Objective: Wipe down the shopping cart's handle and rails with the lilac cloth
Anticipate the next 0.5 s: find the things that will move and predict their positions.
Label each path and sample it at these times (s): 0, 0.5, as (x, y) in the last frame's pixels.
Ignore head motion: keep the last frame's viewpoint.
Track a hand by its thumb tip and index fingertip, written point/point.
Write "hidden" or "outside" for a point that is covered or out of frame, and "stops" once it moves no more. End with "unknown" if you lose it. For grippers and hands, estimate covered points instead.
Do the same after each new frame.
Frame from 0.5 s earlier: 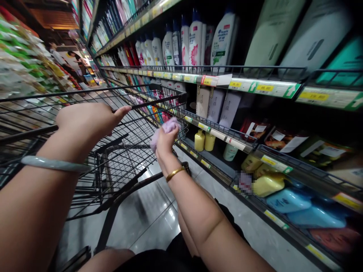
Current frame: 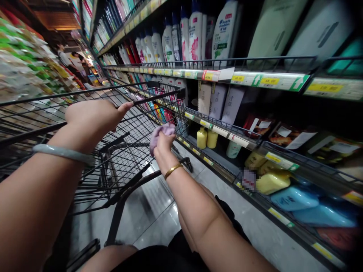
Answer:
black wire shopping cart: (111, 144) (102, 150)
left hand: (134, 104)/(110, 128) (120, 109)/(107, 118)

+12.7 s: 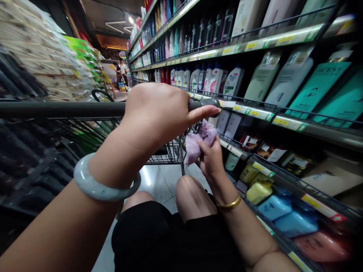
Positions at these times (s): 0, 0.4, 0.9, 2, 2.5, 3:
black wire shopping cart: (162, 147) (141, 139) (132, 144) (130, 141) stops
lilac cloth: (200, 141) (210, 138) (218, 99) (202, 92) (158, 93) (131, 93)
left hand: (218, 110)/(182, 115) (178, 108)/(159, 108) (168, 111)/(143, 115) (135, 94)/(126, 102) (96, 93)/(85, 114) (76, 91)/(65, 114)
right hand: (196, 141)/(205, 129) (215, 140)/(219, 119) (218, 110)/(214, 105) (202, 90)/(193, 87) (160, 95)/(150, 90) (136, 98)/(126, 85)

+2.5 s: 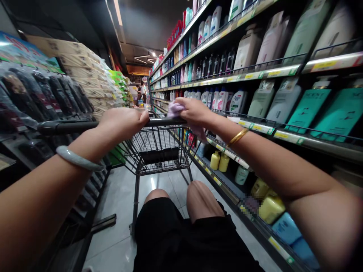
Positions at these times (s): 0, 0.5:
lilac cloth: (180, 113) (164, 112)
left hand: (150, 113)/(136, 124) (140, 112)/(125, 124)
right hand: (182, 114)/(175, 111) (167, 116)/(161, 108)

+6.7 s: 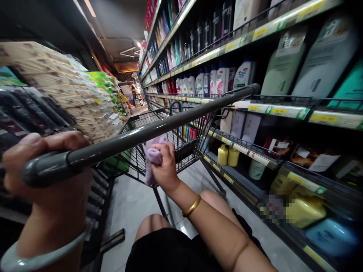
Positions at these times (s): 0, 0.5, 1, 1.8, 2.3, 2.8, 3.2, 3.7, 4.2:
black wire shopping cart: hidden (135, 155) (131, 176) (56, 196) (94, 182) (51, 211) (33, 222) (74, 199) (87, 180)
lilac cloth: (154, 155) (177, 134) (176, 106) (139, 127) (110, 141) (46, 167) hidden (146, 135) (160, 117)
right hand: (154, 160)/(151, 150) (171, 157)/(163, 150) (171, 105)/(161, 94) (144, 130)/(130, 125) (132, 146)/(94, 146) (67, 182)/(41, 176) unknown

